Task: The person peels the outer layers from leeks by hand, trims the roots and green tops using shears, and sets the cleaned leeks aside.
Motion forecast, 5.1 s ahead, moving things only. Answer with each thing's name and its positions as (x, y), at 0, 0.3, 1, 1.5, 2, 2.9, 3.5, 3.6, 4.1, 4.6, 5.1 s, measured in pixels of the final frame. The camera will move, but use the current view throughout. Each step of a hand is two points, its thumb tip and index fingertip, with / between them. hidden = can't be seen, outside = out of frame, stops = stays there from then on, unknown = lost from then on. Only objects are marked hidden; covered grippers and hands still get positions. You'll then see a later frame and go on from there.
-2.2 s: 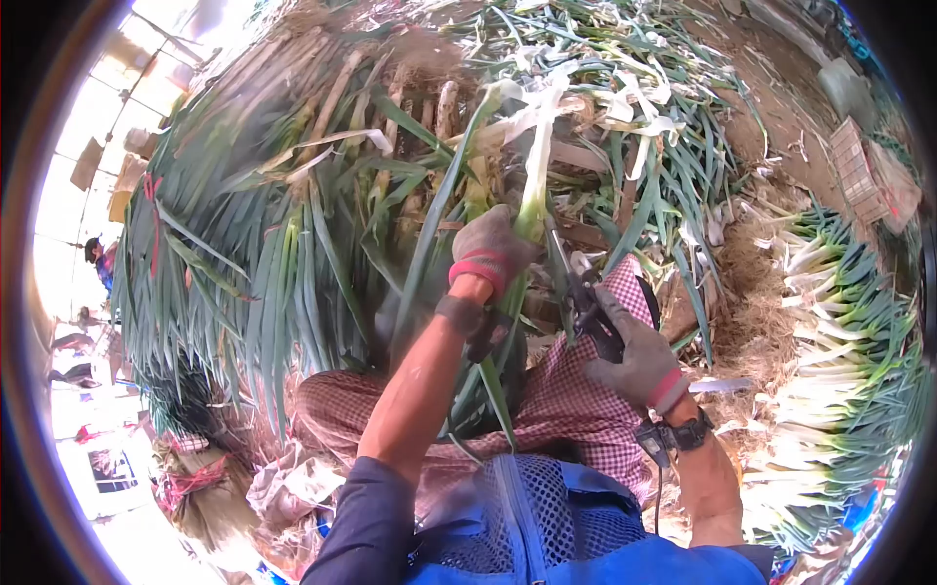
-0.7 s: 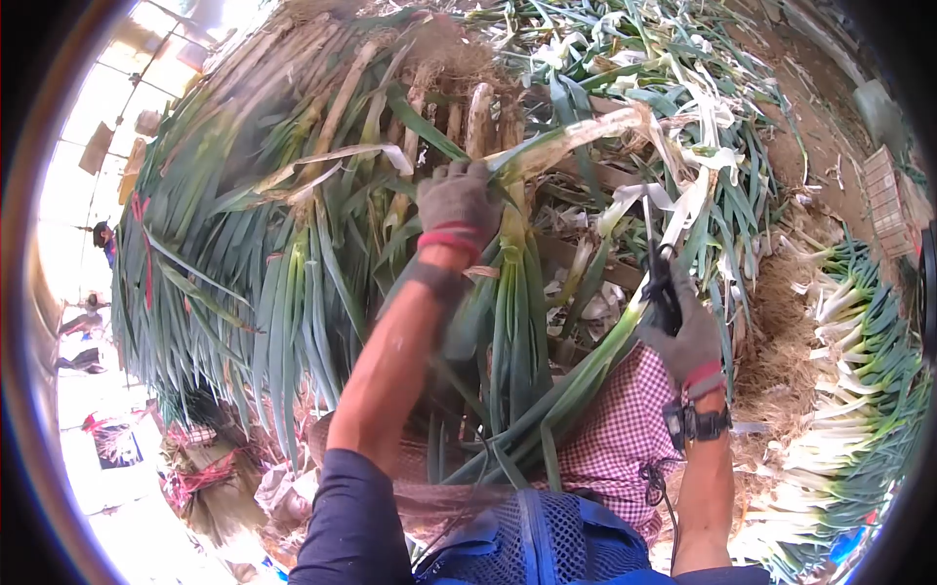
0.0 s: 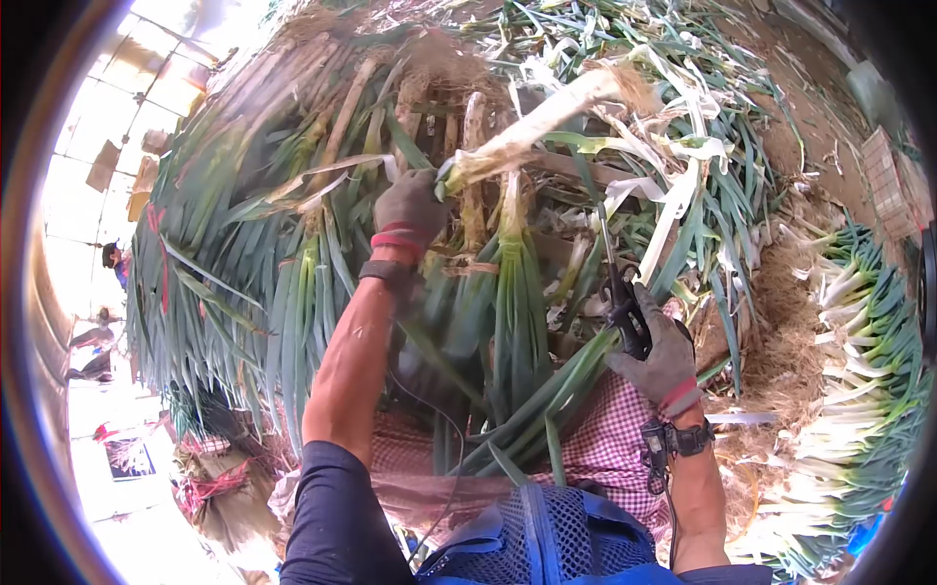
black trimming tool with metal tip: (625, 310) (618, 307) (619, 315) (629, 312) (582, 339) (573, 257) (552, 214) (566, 223) (562, 238) (568, 234) (670, 325)
leek with curved white stalk: (461, 171) (508, 189) (346, 127) (420, 113) (509, 264) (518, 257) (510, 261) (509, 263) (509, 268) (510, 266) (603, 284)
left hand: (447, 193)/(438, 183) (477, 196)/(473, 173) (374, 151)/(364, 136) (403, 144)/(426, 132) (460, 270)/(439, 250) (524, 287)/(503, 273) (518, 285)/(510, 274) (515, 288)/(506, 278) (506, 295)/(506, 288) (511, 290)/(509, 283) (598, 316)/(590, 298)
right hand: (612, 361)/(643, 283) (609, 359)/(633, 279) (607, 365)/(636, 291) (613, 359)/(644, 287) (583, 386)/(601, 313) (574, 299)/(589, 235) (551, 251)/(568, 199) (558, 263)/(578, 208) (558, 277)/(576, 220) (566, 268)/(579, 217) (659, 369)/(686, 297)

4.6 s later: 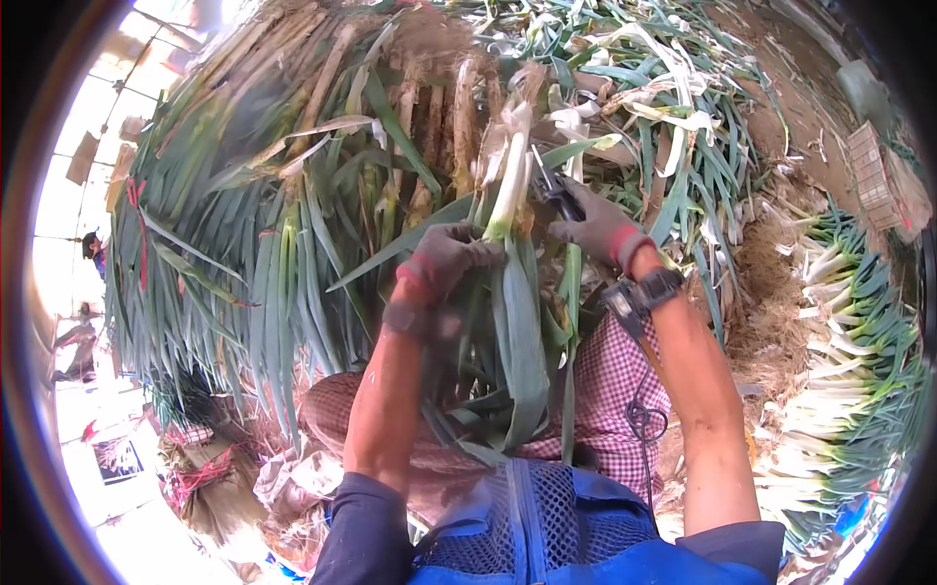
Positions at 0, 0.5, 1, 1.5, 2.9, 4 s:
black trimming tool with metal tip: (556, 195) (662, 284) (611, 272) (554, 237) (584, 256) (643, 276)
leek with curved white stalk: (498, 227) (589, 241) (598, 252) stops
thick leek with long leaves: (504, 202) (504, 202) (504, 202) (504, 206) (521, 230) (509, 83)
left hand: (500, 248)/(498, 242) (589, 274)/(580, 257) (565, 238)/(560, 233) (520, 236)/(502, 221) (531, 260)/(506, 252) (511, 111)/(509, 106)
right hand: (555, 228)/(568, 179) (652, 327)/(676, 256) (615, 318)/(629, 238) (562, 277)/(564, 212) (597, 301)/(594, 233) (633, 315)/(653, 239)

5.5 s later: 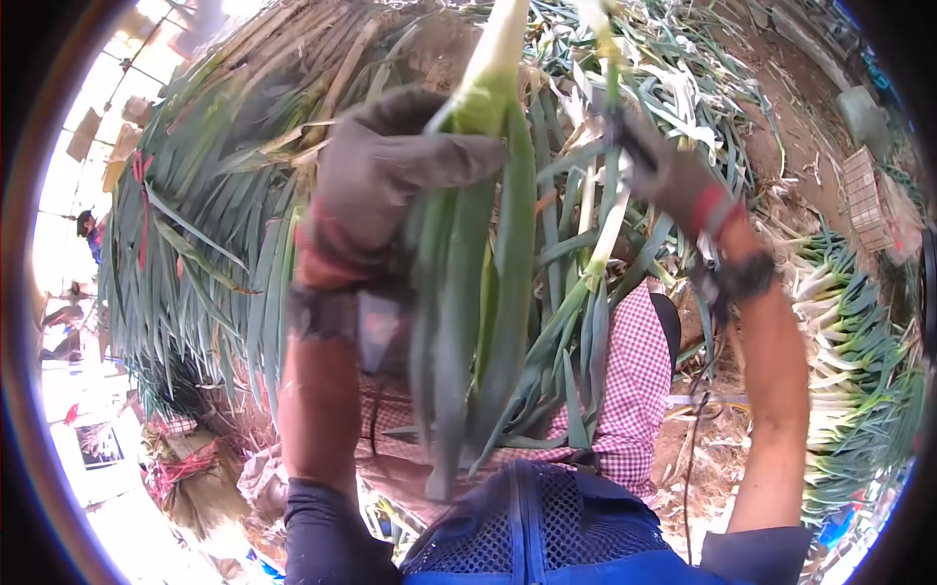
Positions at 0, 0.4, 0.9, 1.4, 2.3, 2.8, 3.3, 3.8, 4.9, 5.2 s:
black trimming tool with metal tip: (624, 135) (634, 266) (636, 275) (612, 272) (603, 271) (548, 283) (522, 209) (513, 124) (555, 169) (561, 174)
thick leek with long leaves: (483, 105) (542, 161) (590, 248) (575, 216) stops
thick leek with brown-stained neck: hidden hidden (484, 223) (484, 223) (491, 149) (484, 215) (489, 214) (499, 220) (522, 224) (513, 226)
left hand: (486, 145)/(480, 121) (545, 198)/(535, 171) (592, 265)/(579, 255) (569, 199)/(536, 190) (523, 161)/(525, 153) (479, 257)/(471, 252) (501, 241)/(472, 220) (515, 237)/(472, 216) (550, 244)/(515, 234) (530, 244)/(513, 229)
right hand: (625, 182)/(625, 119) (626, 309)/(643, 246) (630, 314)/(656, 249) (606, 314)/(626, 244) (600, 312)/(617, 246) (553, 329)/(555, 260) (532, 241)/(533, 184) (516, 152)/(529, 113) (561, 208)/(570, 152) (565, 208)/(575, 157)

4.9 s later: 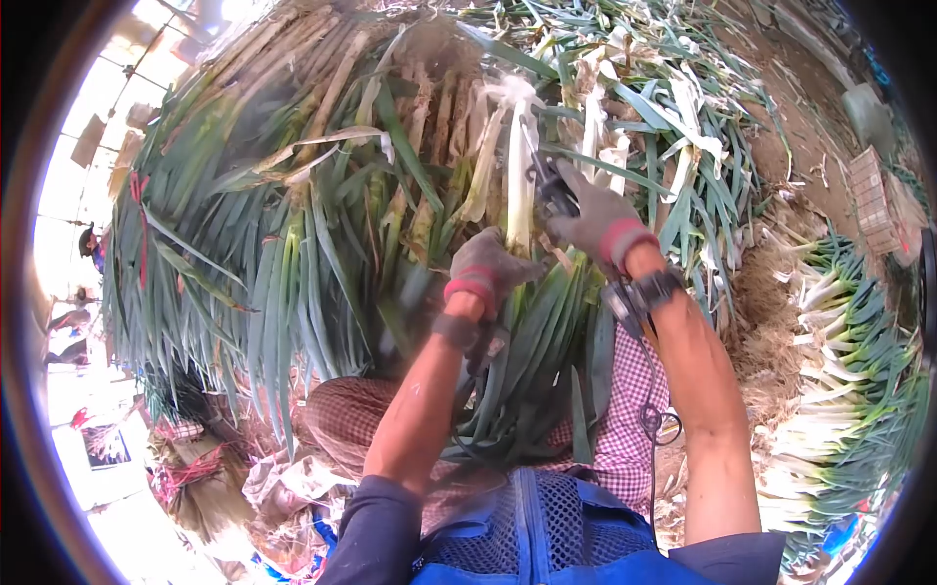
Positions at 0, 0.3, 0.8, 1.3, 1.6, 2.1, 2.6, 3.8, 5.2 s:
black trimming tool with metal tip: (550, 186) (558, 190) (590, 280) (582, 136) (669, 17) (535, 197) (517, 307) (580, 320) (586, 210)
thick leek with brown-stained neck: (518, 241) (510, 242) (509, 33) (555, 111) (403, 112) (428, 70) (270, 63) (490, 219) (523, 224)
left hand: (545, 265)/(511, 253) (525, 264)/(508, 248) (527, 61)/(519, 50) (567, 159)/(572, 122) (438, 131)/(452, 56) (444, 68)/(458, 19) (279, 57)/(311, 14) (505, 235)/(502, 223) (540, 241)/(533, 221)
right hand: (556, 228)/(567, 167) (561, 227)/(573, 172) (594, 324)/(600, 255) (604, 184)/(594, 113) (661, 48)/(667, 15) (559, 246)/(540, 159) (557, 331)/(503, 278) (587, 361)/(594, 293) (592, 237)/(598, 189)

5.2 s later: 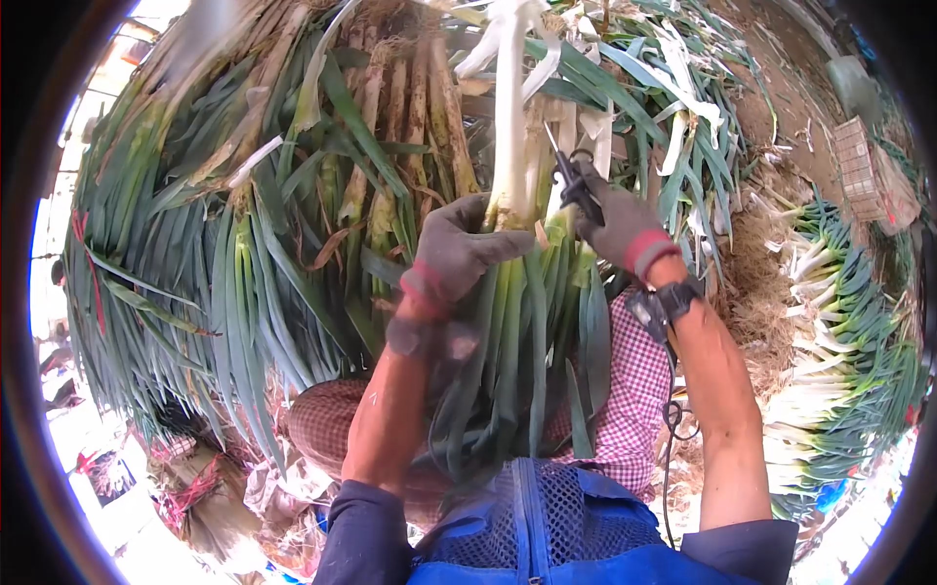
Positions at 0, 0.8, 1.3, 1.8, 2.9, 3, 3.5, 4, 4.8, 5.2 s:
black trimming tool with metal tip: (575, 187) (622, 205) (568, 120) (576, 147) (567, 256) (548, 275) (516, 264) (482, 139) (493, 158) (540, 226)
thick leek with brown-stained neck: (508, 216) (585, 235) stops
leek with tan outer skin: hidden (523, 204) (521, 203) (531, 216) (570, 304) (556, 260) (525, 251) (496, 329) stops
thin curved leek: hidden hidden hidden hidden hidden hidden (454, 197) (459, 199) (468, 214) (459, 239)
left hand: (529, 236)/(518, 207) (565, 234)/(561, 220) (539, 223)/(514, 221) (543, 226)/(520, 233) (580, 325)/(561, 302) (571, 327)/(553, 306) (551, 322)/(537, 313) (484, 224)/(465, 213) (488, 244)/(457, 224) (496, 256)/(485, 219)
right hand: (584, 219)/(589, 161) (621, 247)/(635, 178) (576, 156)/(582, 108) (580, 182)/(592, 126) (575, 313)/(575, 223) (561, 316)/(552, 229) (537, 297)/(527, 221) (502, 171)/(491, 115) (512, 189)/(505, 129) (554, 271)/(549, 190)

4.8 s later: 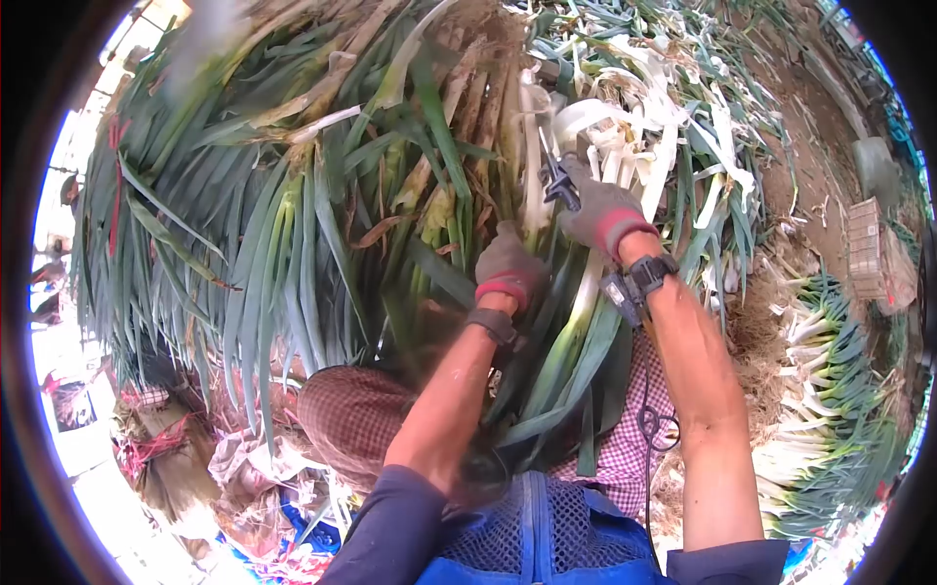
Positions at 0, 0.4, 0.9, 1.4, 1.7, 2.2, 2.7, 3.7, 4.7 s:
black trimming tool with metal tip: (559, 181) (596, 251) (545, 178) (642, 211) (595, 253) (516, 301) (497, 233) (547, 282) (541, 266)
thin curved leek: (533, 227) (529, 246) (522, 280) (571, 321) (524, 232) stops
slim straight leek: hidden hidden hidden hidden (442, 199) (454, 213) (453, 213) (483, 251) (558, 299)
left hand: (535, 259)/(508, 235) (546, 271)/(539, 236) (528, 304)/(523, 264) (543, 351)/(554, 312) (458, 236)/(442, 226) (454, 238)/(431, 216) (454, 241)/(439, 222) (495, 274)/(482, 257) (535, 311)/(533, 296)
right hand: (572, 214)/(574, 157) (603, 293)/(608, 221) (553, 219)/(561, 158) (628, 244)/(655, 188) (591, 294)/(614, 222) (520, 347)/(528, 269) (504, 272)/(510, 207) (560, 316)/(561, 240) (538, 313)/(548, 237)

